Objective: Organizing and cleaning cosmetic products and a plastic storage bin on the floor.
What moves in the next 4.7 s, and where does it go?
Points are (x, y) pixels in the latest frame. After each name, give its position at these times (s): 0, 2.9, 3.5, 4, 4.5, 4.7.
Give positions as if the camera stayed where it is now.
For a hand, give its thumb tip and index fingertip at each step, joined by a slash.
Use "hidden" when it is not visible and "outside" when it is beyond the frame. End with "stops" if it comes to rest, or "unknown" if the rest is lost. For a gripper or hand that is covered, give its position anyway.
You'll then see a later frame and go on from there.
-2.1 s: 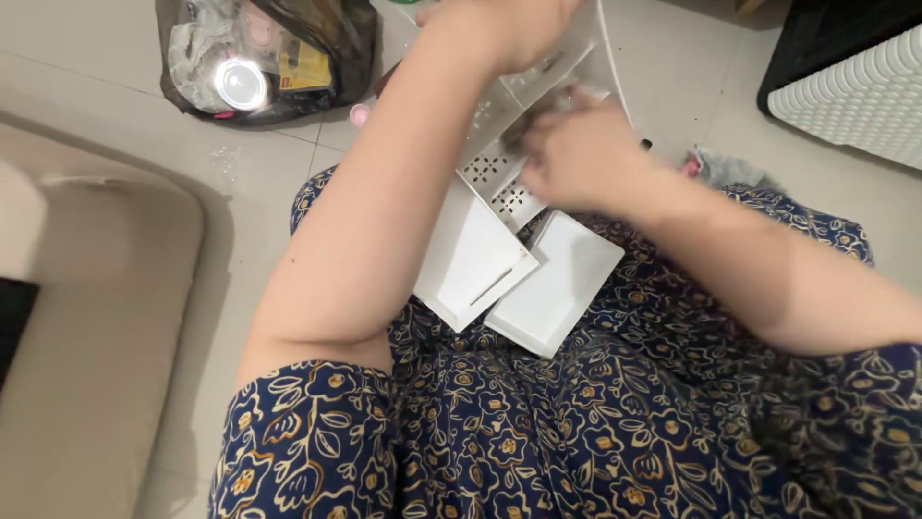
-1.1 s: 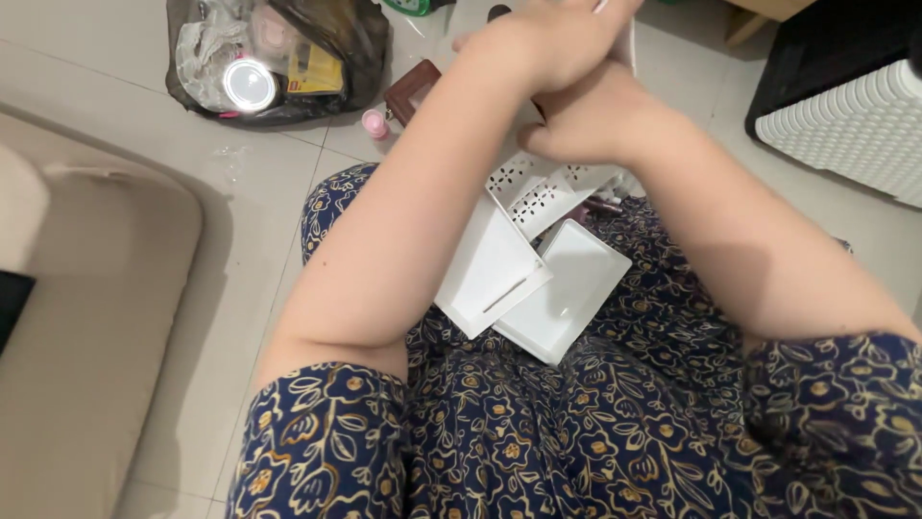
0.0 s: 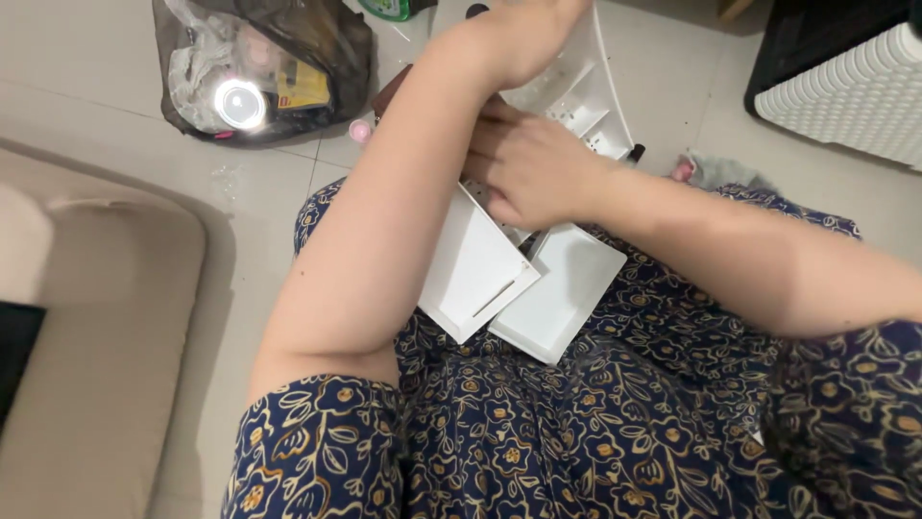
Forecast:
white plastic cosmetic organizer: (526, 166) hidden (517, 195) (529, 205) (527, 195) (527, 190)
crumpled gray-white wipe: hidden (516, 200) hidden hidden (738, 75) (696, 119)
right hand: (483, 188)/(450, 150) (541, 207)/(538, 175) (516, 195)/(502, 159) (484, 157)/(465, 117) (680, 118)/(693, 92) (699, 121)/(700, 88)

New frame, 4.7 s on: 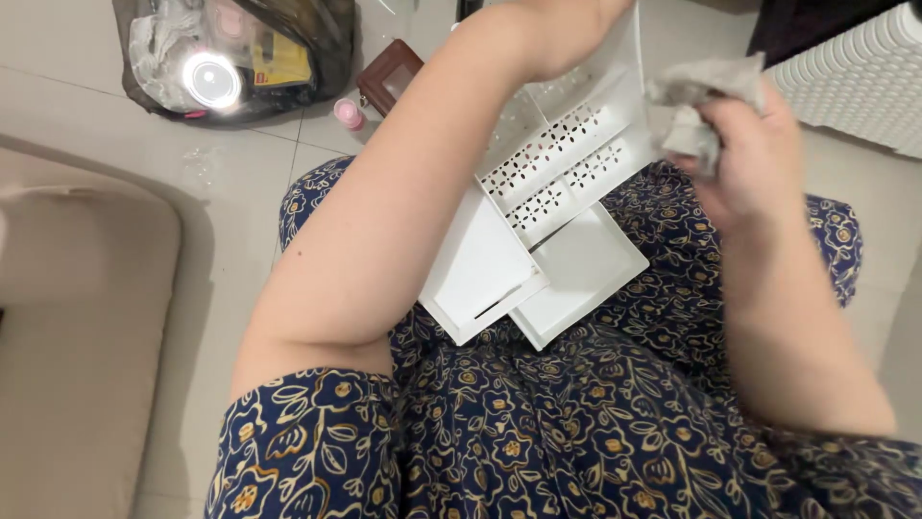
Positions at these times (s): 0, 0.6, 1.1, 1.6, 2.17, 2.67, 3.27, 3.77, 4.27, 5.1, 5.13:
crumpled gray-white wipe: (696, 104) (588, 146) (509, 177) (692, 116) hidden hidden hidden hidden (775, 81) (764, 110) (764, 112)
left hand: outside outside outside outside outside outside/(612, 2) outside/(626, 15) outside/(628, 4) outside (668, 15)/(637, 15) (669, 13)/(638, 15)
right hand: (699, 107)/(701, 71) (493, 158)/(473, 121) (515, 187)/(494, 168) (717, 79)/(710, 63) (555, 80)/(530, 63) (584, 107)/(562, 105) (643, 85)/(618, 52) (570, 111)/(539, 82) (742, 115)/(746, 85) (569, 122)/(517, 78) (571, 125)/(517, 81)

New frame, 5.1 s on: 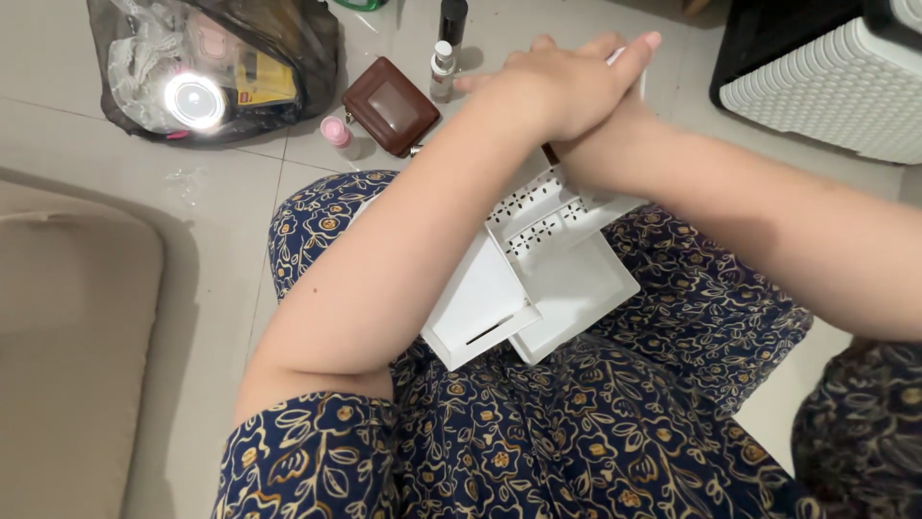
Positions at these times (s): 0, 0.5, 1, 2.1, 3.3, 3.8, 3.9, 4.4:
white plastic cosmetic organizer: (516, 209) (518, 202) (527, 185) (556, 58) (516, 65) (509, 62) (502, 60) (558, 36)
crumpled gray-white wipe: (742, 131) (738, 143) hidden (747, 100) (600, 158) (522, 218) (549, 205) (910, 49)
left hand: (651, 42)/(619, 41) (668, 32)/(624, 15) outside (466, 111)/(379, 28) (482, 110)/(379, 43) (481, 111)/(377, 47) (468, 107)/(366, 37) (408, 92)/outside
right hand: (560, 146)/(506, 105) (771, 101)/(773, 85) (635, 130)/(617, 125) (753, 101)/(791, 60) (628, 144)/(602, 125) (551, 205)/(524, 186) (595, 188)/(570, 175) outside

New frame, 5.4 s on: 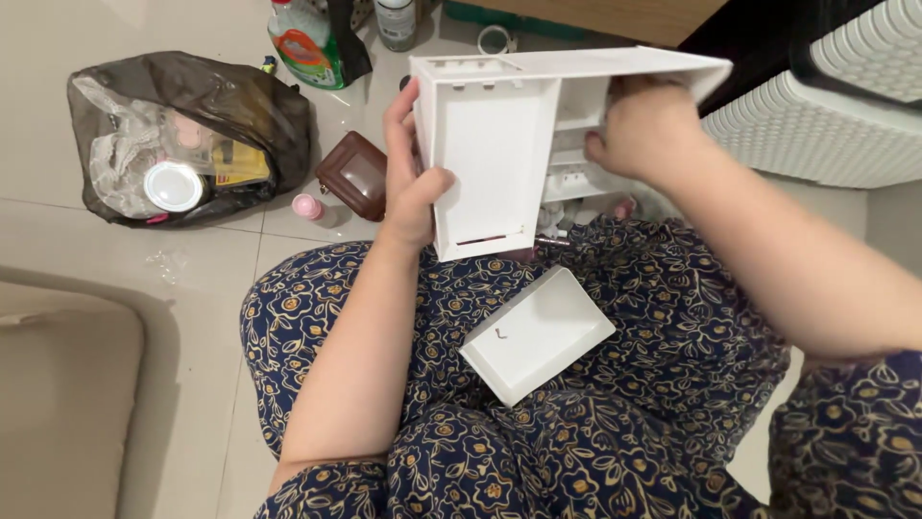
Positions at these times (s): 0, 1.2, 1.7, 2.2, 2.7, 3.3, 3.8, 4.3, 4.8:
white plastic cosmetic organizer: (547, 137) (517, 132) (525, 148) (507, 126) (470, 95) (517, 92) (486, 94) (504, 95) (479, 80)
crumpled gray-white wipe: hidden (576, 104) (555, 119) (537, 133) (593, 51) (519, 104) (587, 66) (538, 85) (477, 124)
left hand: (442, 177)/(413, 79) (408, 167)/(384, 82) (435, 187)/(416, 98) (406, 158)/(380, 96) (373, 143)/(386, 96) (421, 165)/(412, 125) (394, 151)/(414, 112) (399, 159)/(425, 115) (372, 146)/(393, 101)
right hand: (592, 139)/(619, 103) (553, 118)/(574, 97) (523, 139)/(524, 118) (529, 129)/(525, 115) (614, 93)/(637, 20) (539, 89)/(549, 86) (611, 73)/(625, 52) (528, 120)/(516, 101) (515, 143)/(493, 127)

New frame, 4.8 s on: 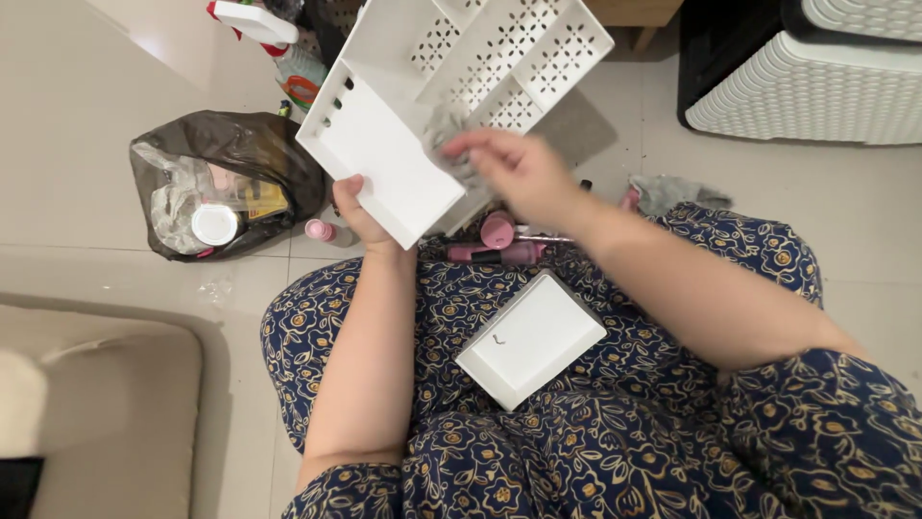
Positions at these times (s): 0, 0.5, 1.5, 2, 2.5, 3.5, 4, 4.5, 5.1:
white plastic cosmetic organizer: (447, 101) (460, 107) (399, 143) (405, 130) (456, 130) (416, 123) (471, 120) (486, 132) (490, 129)
crumpled gray-white wipe: (454, 141) (514, 97) (593, 147) (535, 157) stops
pink and gray cloth: (674, 195) (674, 195) (674, 195) (649, 187) (437, 105) (421, 153) (548, 53) (557, 121) (551, 67)
left hand: (356, 177)/(373, 133) (365, 170)/(386, 129) (320, 169)/(335, 129) (324, 169)/(343, 131) (377, 157)/(357, 134) (341, 161)/(388, 131) (371, 161)/(370, 135) (389, 168)/(373, 131) (398, 161)/(380, 129)
right hand: (479, 154)/(457, 142) (529, 85)/(531, 64) (597, 125)/(582, 124) (650, 168)/(669, 166) (509, 105)/(515, 76) (470, 188)/(477, 177) (564, 72)/(570, 58) (500, 134)/(498, 135) (519, 110)/(508, 87)

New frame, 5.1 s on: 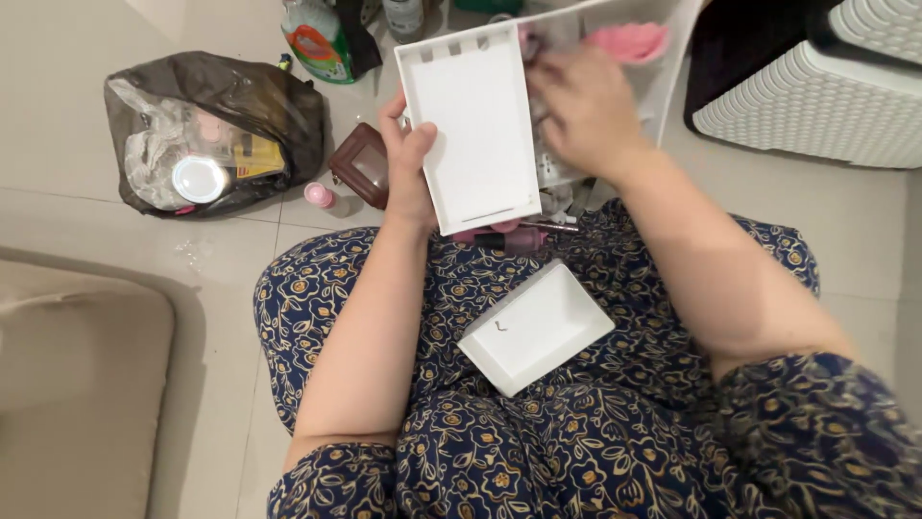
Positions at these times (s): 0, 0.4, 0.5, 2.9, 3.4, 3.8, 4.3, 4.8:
white plastic cosmetic organizer: (526, 108) (527, 110) (525, 110) (440, 161) (428, 113) (414, 97) (402, 95) (401, 92)
small white plastic drawer: (536, 327) (536, 327) (536, 327) (710, 201) (702, 107) (646, 108) (567, 102) (527, 100)
pink and gray cloth: (619, 50) (611, 61) (619, 59) (611, 202) stops
left hand: (425, 128)/(407, 90) (438, 136)/(407, 87) (428, 133)/(403, 89) (345, 146)/(346, 133) (349, 132)/(333, 125) (353, 130)/(353, 127) (368, 145)/(367, 142) (369, 141)/(367, 140)
right hand: (562, 92)/(555, 66) (539, 93)/(539, 76) (536, 103)/(537, 89) (706, 205)/(709, 158) (745, 114)/(769, 36) (668, 117)/(620, 113) (514, 143)/(545, 135) (536, 143)/(539, 116)

